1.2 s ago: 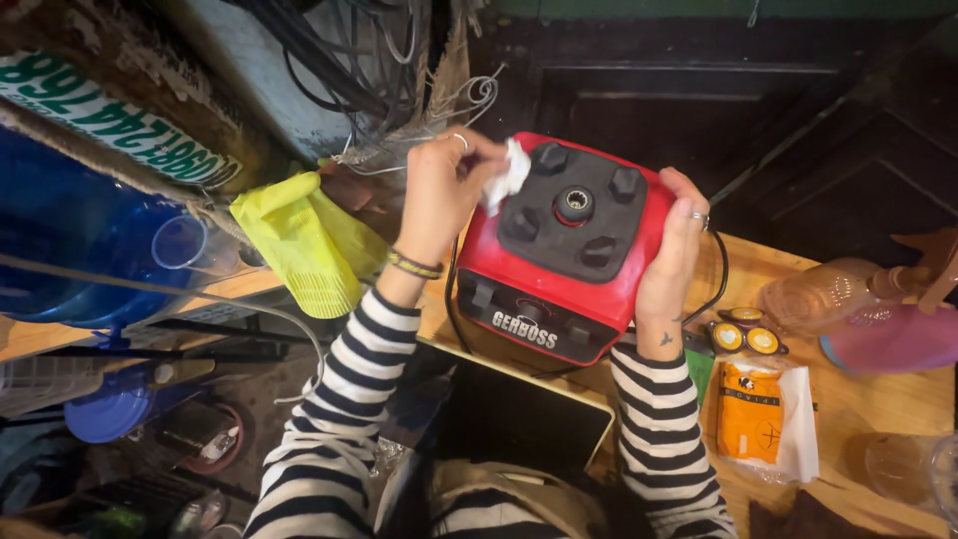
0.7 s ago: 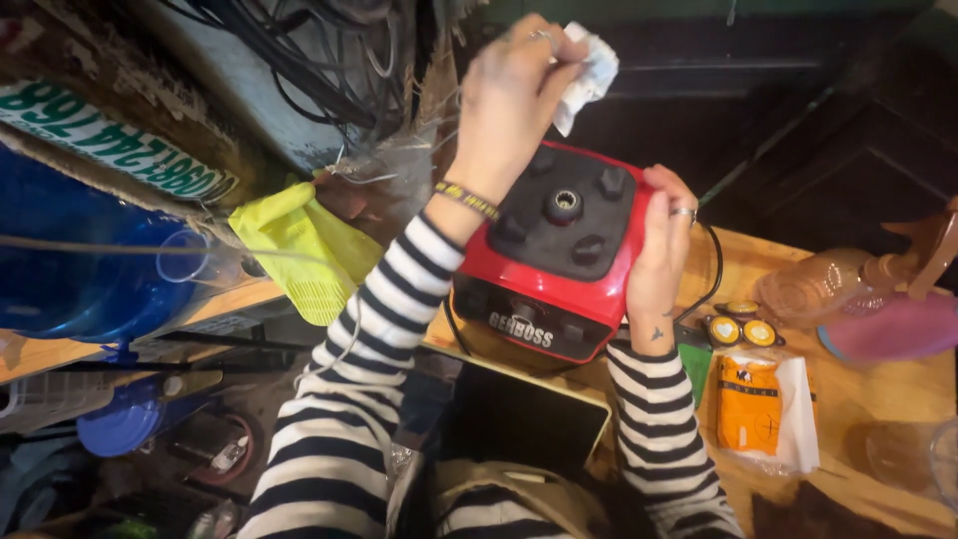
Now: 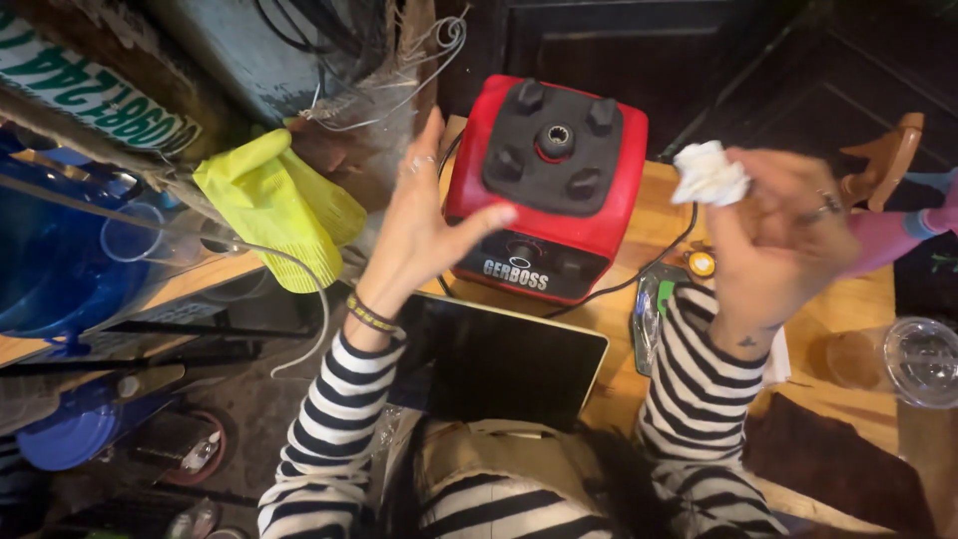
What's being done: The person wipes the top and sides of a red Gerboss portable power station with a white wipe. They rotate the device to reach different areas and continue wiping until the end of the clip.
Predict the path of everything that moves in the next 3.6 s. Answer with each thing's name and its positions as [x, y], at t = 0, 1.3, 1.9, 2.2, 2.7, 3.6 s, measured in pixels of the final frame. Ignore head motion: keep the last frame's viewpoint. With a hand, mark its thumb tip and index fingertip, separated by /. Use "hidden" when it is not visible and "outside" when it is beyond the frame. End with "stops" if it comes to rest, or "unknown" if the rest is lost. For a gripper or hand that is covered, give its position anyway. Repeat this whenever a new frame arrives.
red Gerboss appliance base: [542, 183] [532, 196] [527, 202] [527, 208] [531, 195] [532, 192]
crumpled white wipe: [708, 175] [511, 204] [474, 147] [470, 153] [573, 12] [650, 67]
left hand: [518, 220]/[437, 118] [533, 254]/[426, 133] stops
right hand: [704, 169]/[732, 160] [531, 197]/[513, 195] [492, 140]/[484, 157] [493, 161]/[516, 161] [609, 12]/[581, 18] [659, 66]/[645, 66]

